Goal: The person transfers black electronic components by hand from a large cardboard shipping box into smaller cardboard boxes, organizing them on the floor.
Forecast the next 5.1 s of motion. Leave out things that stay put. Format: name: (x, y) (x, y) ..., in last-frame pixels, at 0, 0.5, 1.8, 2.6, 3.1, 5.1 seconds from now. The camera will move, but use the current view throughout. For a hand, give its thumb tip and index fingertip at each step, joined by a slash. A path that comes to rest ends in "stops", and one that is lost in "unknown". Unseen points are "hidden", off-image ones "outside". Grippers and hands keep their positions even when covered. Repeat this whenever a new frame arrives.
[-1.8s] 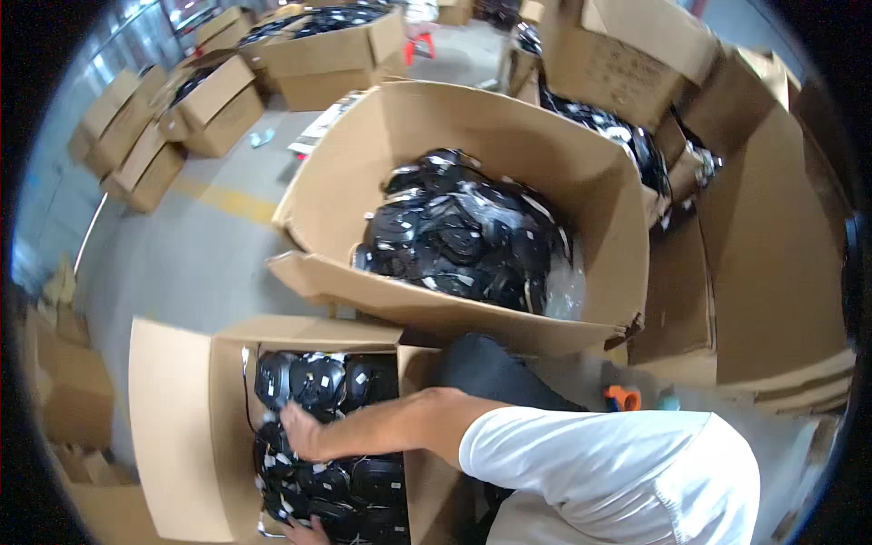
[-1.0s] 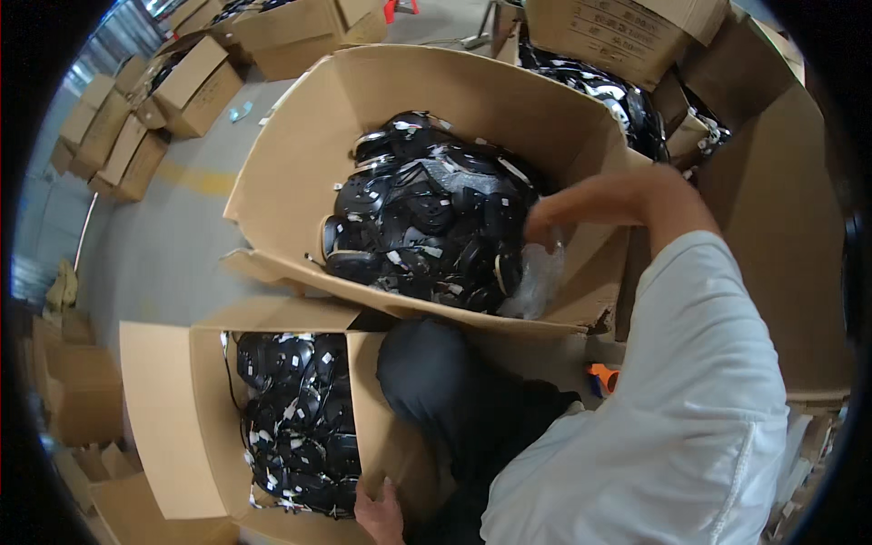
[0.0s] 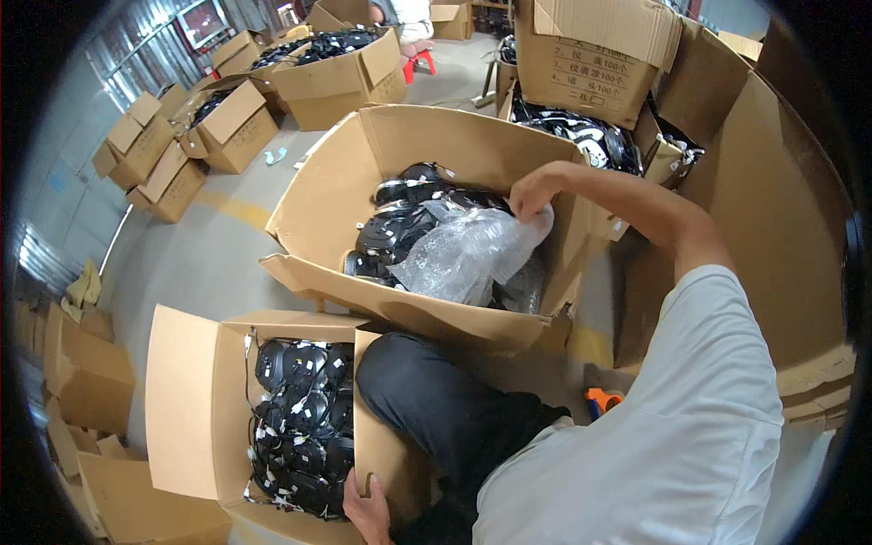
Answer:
clear bubble wrap sheet: (470, 252) (486, 285) (237, 413) (290, 423) (301, 409) (301, 409)
clear bubble wrap sheet: (468, 222) (468, 222) (468, 222) (468, 222) (468, 222) outside
left hand: (373, 478)/(357, 469) (373, 480)/(358, 472) (234, 464)/(214, 456) (346, 510)/(335, 502) (365, 495)/(353, 483) outside
right hand: (529, 221)/(530, 219) (462, 261)/(470, 250) (209, 427)/(195, 408) (353, 373)/(355, 371) (281, 228)/(284, 225) (361, 194)/(351, 193)

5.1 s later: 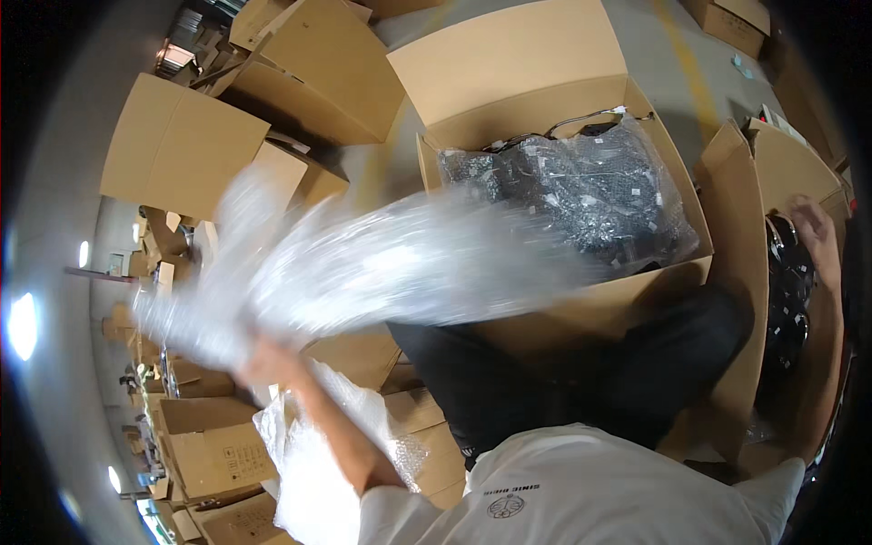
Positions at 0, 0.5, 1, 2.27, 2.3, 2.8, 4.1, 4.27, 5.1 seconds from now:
clear bubble wrap sheet: (368, 272) hidden hidden hidden hidden (298, 379) stops
black chrome-rimmed wired component: hidden hidden (755, 297) (593, 207) (605, 208) (542, 260) hidden hidden hidden
black wired component: hidden hidden hidden (721, 196) (694, 201) (561, 250) (451, 174) stops
left hand: (284, 324)/(261, 314) (312, 302)/(308, 289) (311, 283)/(303, 276) (562, 219)/(562, 204) (569, 223)/(572, 206) (535, 280)/(525, 236) (514, 260)/(507, 248) (558, 316)/(549, 289) (701, 188)/(681, 162)
right hand: (798, 225)/(793, 209) (786, 312)/(787, 307) (767, 326)/(773, 311) (762, 184)/(749, 178) (744, 185)/(732, 178) (559, 238)/(572, 184) (743, 155)/(734, 149) (769, 263)/(777, 271) (764, 251)/(752, 248)

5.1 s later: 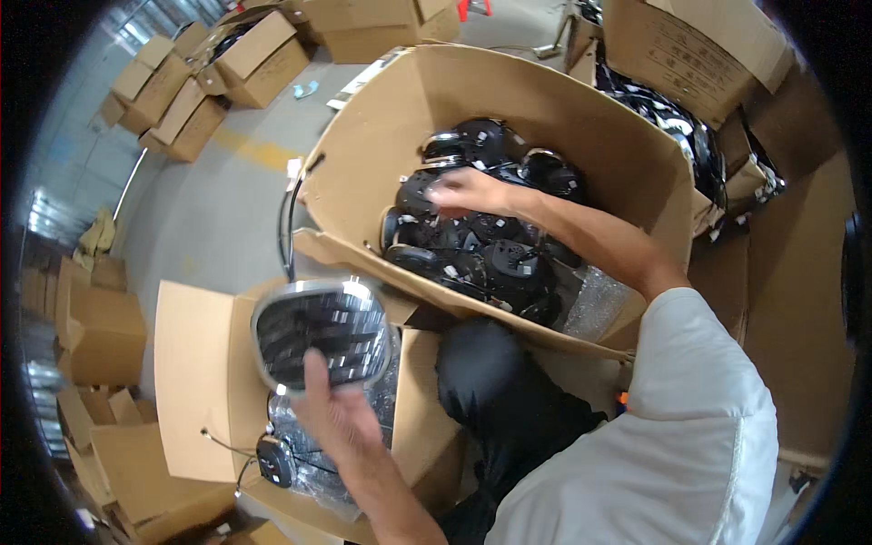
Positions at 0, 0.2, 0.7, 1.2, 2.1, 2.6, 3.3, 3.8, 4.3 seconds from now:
black chrome-rimmed wired component: (320, 335) (293, 454) (328, 449) (288, 521) hidden hidden hidden hidden hidden
black wired component: (518, 266) (502, 262) (336, 474) (276, 515) (267, 423) (271, 407) stops
black chrome-rimmed wired component: hidden hidden hidden hidden hidden (480, 223) (371, 263) (315, 450) (335, 456)
black wired component: hidden hidden hidden hidden hidden hidden hidden (472, 249) (347, 433)
left hand: (309, 358)/(293, 340) (287, 459)/(280, 442) (307, 471)/(317, 444) (284, 535)/(266, 498) (283, 495)/(280, 488) (416, 457)/(402, 451) (340, 327)/(345, 307) (304, 456)/(298, 439) (322, 469)/(320, 439)
right hand: (435, 214)/(432, 219) (505, 279)/(512, 243) (380, 446)/(296, 443) (273, 522)/(252, 473) (263, 421)/(277, 400) (460, 228)/(470, 208) (379, 222)/(379, 230) (471, 258)/(485, 241) (321, 423)/(300, 384)

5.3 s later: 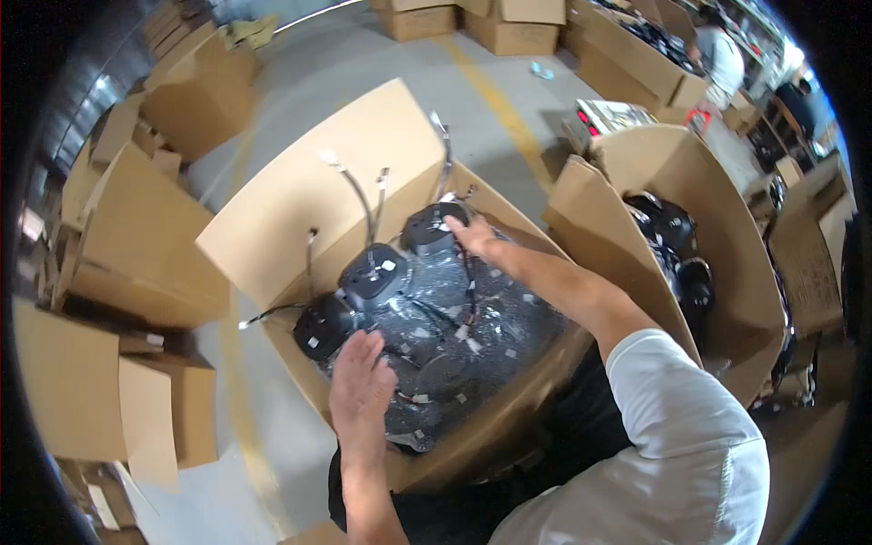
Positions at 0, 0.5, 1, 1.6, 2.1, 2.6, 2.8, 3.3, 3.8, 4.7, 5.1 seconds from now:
black chrome-rimmed wired component: hidden hidden (595, 256) (530, 241) (400, 338) (370, 409) (400, 439) hidden hidden hidden hidden
black wired component: hidden (597, 259) (597, 259) (575, 253) (682, 180) (387, 393) (414, 429) (433, 401) (347, 379) (359, 376) (348, 382)
left hand: (384, 368)/(360, 335) (488, 423)/(474, 407) (483, 416)/(472, 402) (568, 243)/(530, 216) (377, 361)/(370, 340) (383, 423)/(355, 390) (435, 463)/(394, 412) (408, 423)/(380, 369) (273, 402)/(252, 397) (392, 404)/(370, 373) (429, 397)/(412, 369)
right hand: (447, 218)/(460, 223) (632, 176)/(627, 184) (599, 240)/(601, 248) (577, 241)/(585, 239) (680, 189)/(666, 192) (436, 377)/(429, 360) (438, 422)/(397, 341) (455, 402)/(424, 355) (356, 368)/(363, 364) (638, 227)/(639, 210) (649, 223)/(651, 228)

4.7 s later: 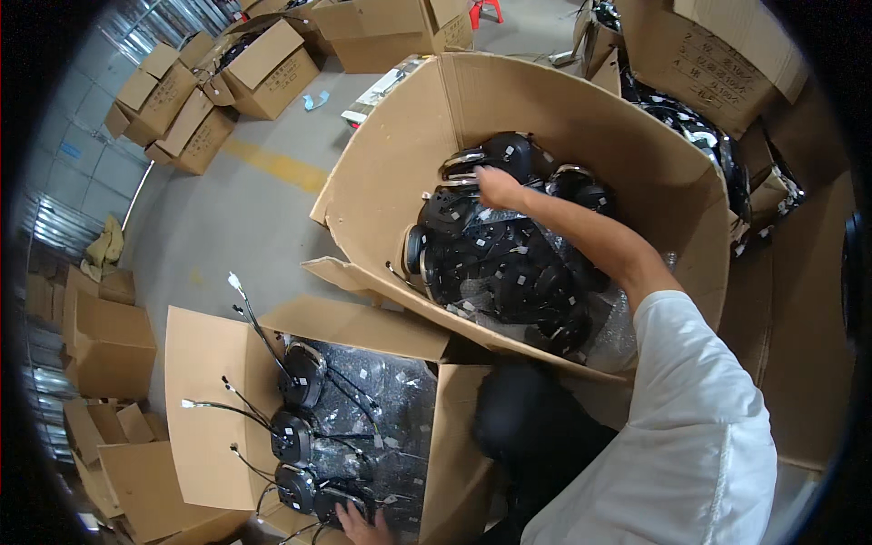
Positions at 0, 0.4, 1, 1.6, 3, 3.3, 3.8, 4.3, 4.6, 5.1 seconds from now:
pair of black wired components: (456, 211) (453, 224) outside outside (330, 473) (330, 481) (338, 474) stops
pair of black wired components: hidden hidden hidden hidden hidden hidden (581, 262) (591, 258) (599, 255) (436, 482)
left hand: (377, 511)/(344, 501) (386, 501)/(359, 490) (477, 464)/(384, 525) (352, 537)/(341, 518) (262, 536)/(260, 522) (302, 511)/(290, 509) (445, 485)/(422, 480) (446, 487)/(419, 480) (447, 481)/(418, 476) (505, 441)/(424, 457)
right hand: (474, 194)/(463, 174) (472, 193)/(481, 194) unknown

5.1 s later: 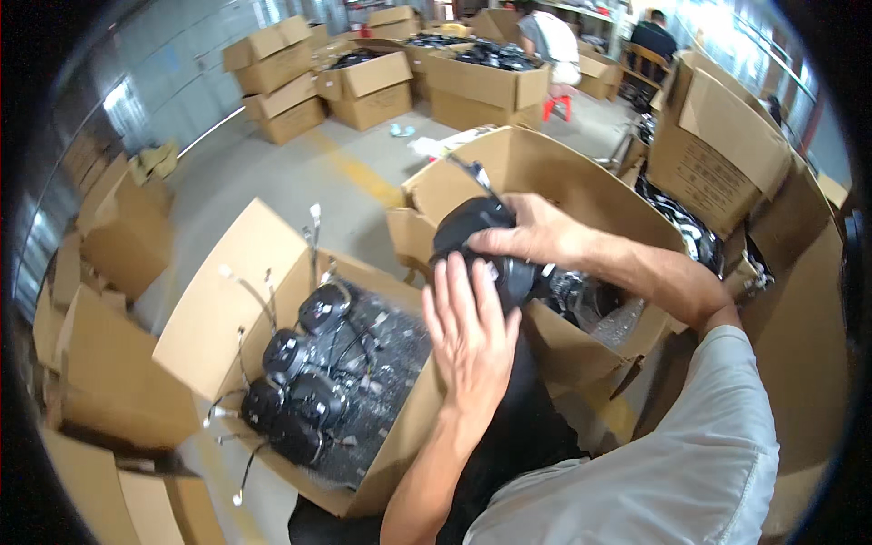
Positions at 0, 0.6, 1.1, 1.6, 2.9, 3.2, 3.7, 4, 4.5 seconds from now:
pair of black wired components: (484, 249) (315, 450) (259, 387) (344, 347) stops
pair of black wired components: (504, 219) (504, 219) (504, 219) (504, 219) (504, 219) (504, 219) (504, 220) (500, 219) (518, 183)
left hand: (505, 318)/(467, 270) (309, 451)/(311, 413) (254, 433)/(266, 393) (264, 379)/(257, 377) (416, 453)/(403, 436) (419, 434)/(409, 417) (420, 442)/(408, 422) (418, 437)/(407, 420) (452, 317)/(431, 292)
right hand: (482, 235)/(484, 225) (222, 396)/(247, 397) (266, 374)/(272, 329) (332, 327)/(334, 323) (509, 222)/(513, 216) (513, 231)/(514, 224) (511, 239)/(510, 222) (507, 229)/(509, 219) (545, 187)/(523, 169)

